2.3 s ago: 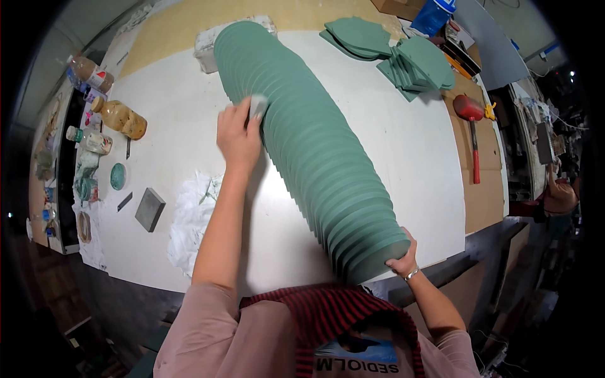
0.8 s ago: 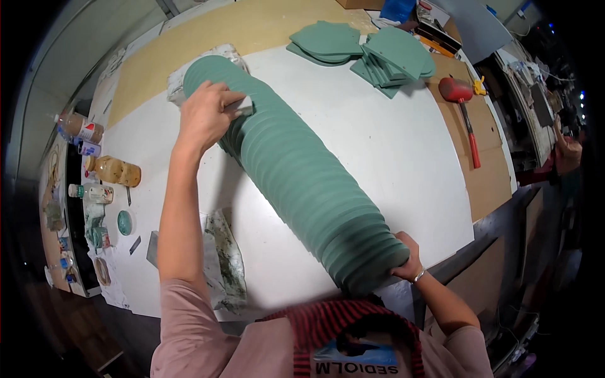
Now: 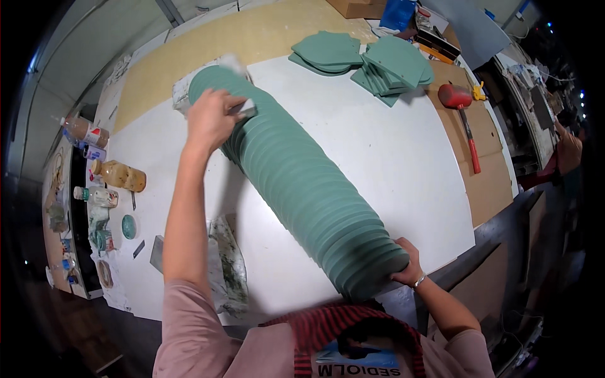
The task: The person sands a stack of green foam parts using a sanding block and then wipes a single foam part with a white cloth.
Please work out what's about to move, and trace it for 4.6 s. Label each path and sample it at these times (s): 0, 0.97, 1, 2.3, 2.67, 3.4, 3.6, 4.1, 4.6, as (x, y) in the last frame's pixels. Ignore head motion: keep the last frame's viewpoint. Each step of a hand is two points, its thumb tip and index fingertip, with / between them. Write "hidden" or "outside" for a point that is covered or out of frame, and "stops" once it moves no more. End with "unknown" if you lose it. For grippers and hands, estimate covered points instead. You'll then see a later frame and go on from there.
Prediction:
grey sanding sponge block with green-coated edge: (244, 109) (221, 145) (223, 153) (241, 131) (247, 143) (237, 160) (256, 194) (264, 204) (274, 217)
left hand: (240, 116)/(242, 104) (226, 146)/(220, 132) (224, 158)/(217, 144) (237, 139)/(238, 123) (239, 154)/(237, 136) (243, 165)/(234, 156) (258, 194)/(249, 192) (270, 202)/(261, 208) (276, 211)/(271, 216)

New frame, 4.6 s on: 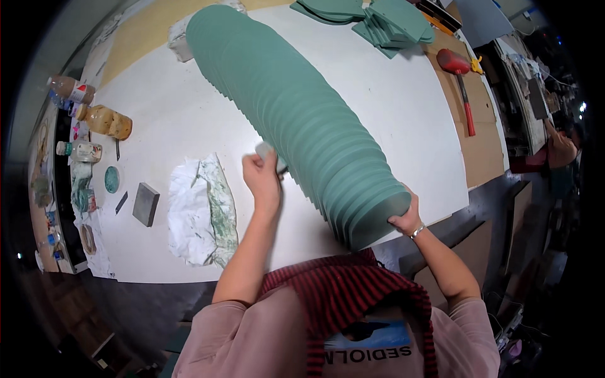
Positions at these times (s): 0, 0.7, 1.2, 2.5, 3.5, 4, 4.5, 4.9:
grey sanding sponge block with green-coated edge: (268, 155) (276, 136) (280, 165) (298, 179) (277, 154) (268, 167) (269, 164) (276, 136)
left hand: (272, 148)/(266, 154) (281, 141)/(267, 141) (287, 169)/(276, 163) (297, 190)/(293, 175) (279, 162)/(271, 153) (271, 171)/(261, 165) (271, 173)/(263, 162) (276, 141)/(270, 128)
right hand: (386, 218)/(389, 195) (382, 217)/(384, 193) (381, 213)/(380, 172) (364, 221)/(369, 172) (370, 218)/(372, 171) (367, 217)/(370, 169) (371, 216)/(375, 169) (381, 213)/(379, 180)

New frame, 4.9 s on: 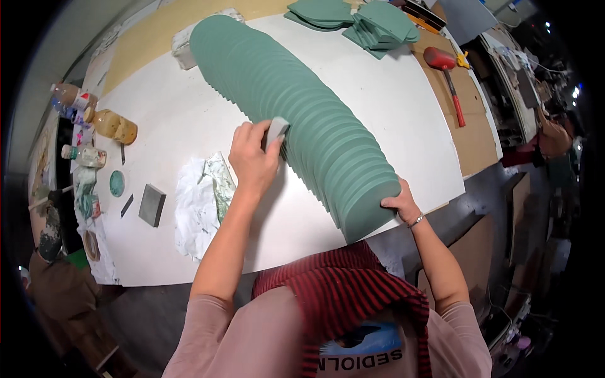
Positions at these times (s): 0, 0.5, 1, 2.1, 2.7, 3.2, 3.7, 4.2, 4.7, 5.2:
grey sanding sponge block with green-coated edge: (277, 131) (288, 99) (241, 50) (230, 46) (249, 39) (254, 36) (233, 57) (236, 112) (241, 117) (237, 77)
left hand: (277, 136)/(271, 125) (287, 106)/(281, 93) (246, 52)/(236, 47) (225, 52)/(225, 40) (245, 44)/(245, 33) (245, 38)/(246, 28) (229, 66)/(229, 55) (236, 111)/(229, 105) (244, 117)/(239, 117) (239, 80)/(231, 76)
right hand: (380, 202)/(376, 172) (382, 204)/(376, 174) (383, 210)/(378, 175) (384, 216)/(377, 182) (384, 213)/(376, 181) (381, 212)/(374, 177) (384, 212)/(375, 179) stops

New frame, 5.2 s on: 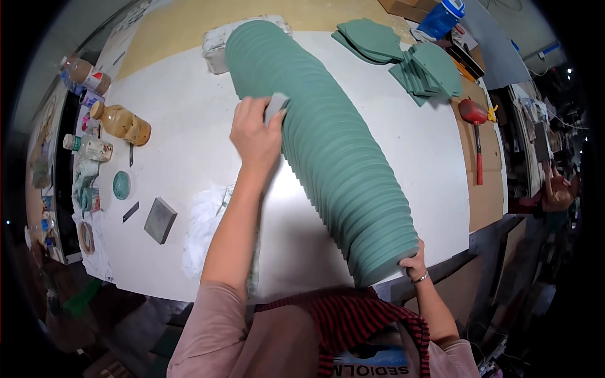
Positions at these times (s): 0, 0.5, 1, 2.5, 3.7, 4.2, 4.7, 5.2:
grey sanding sponge block with green-coated edge: (277, 107) (295, 46) (309, 47) (234, 34) (207, 54) (202, 129) (247, 200) (241, 209)
left hand: (279, 110)/(271, 104) (299, 50)/(286, 45) (311, 49)/(297, 48) (244, 36)/(229, 40) (216, 50)/(219, 47) (191, 124)/(206, 118) (235, 194)/(241, 194) (237, 205)/(247, 199)
right hand: (398, 263)/(397, 233) (398, 263)/(397, 237) (393, 267)/(391, 232) (394, 268)/(391, 236) (393, 268)/(390, 234) (392, 255)/(394, 224) (411, 240)/(415, 225) (401, 258)/(412, 249)

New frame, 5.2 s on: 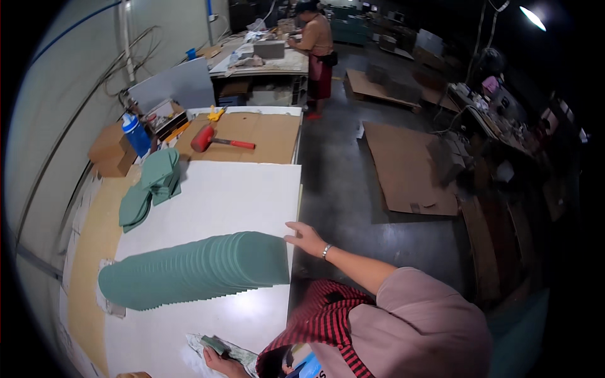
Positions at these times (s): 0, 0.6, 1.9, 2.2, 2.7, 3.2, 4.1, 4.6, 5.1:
grey sanding sponge block with green-coated edge: (215, 345) (205, 356) outside outside outside outside stops
left hand: (208, 345)/(210, 338) (200, 355)/(200, 345) outside outside outside unknown
right hand: (286, 238)/(288, 224) (286, 267)/(283, 271) outside outside outside outside outside outside outside

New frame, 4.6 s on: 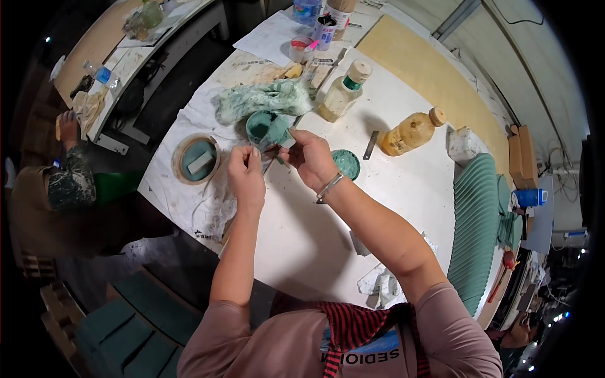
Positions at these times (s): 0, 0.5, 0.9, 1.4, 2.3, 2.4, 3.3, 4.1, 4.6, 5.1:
grey sanding sponge block with green-coated edge: (281, 133) (289, 143) (307, 154) (326, 187) (442, 260) (451, 267) (475, 234) (467, 238) (476, 236) (489, 227)
left hand: (254, 151)/(255, 151) (248, 137)/(248, 138) (252, 148)/(247, 142) (321, 200)/(326, 183) (437, 263)/(442, 258) (447, 268)/(451, 264) (472, 238)/(477, 227) (463, 240)/(472, 231) (472, 239)/(479, 231) (486, 229)/(493, 223)
right hand: (292, 130)/(284, 134) (301, 145)/(289, 147) (316, 159)/(304, 155) (344, 190)/(332, 191) (449, 322)/(467, 315) (450, 320)/(468, 309) (448, 321)/(458, 303) stops

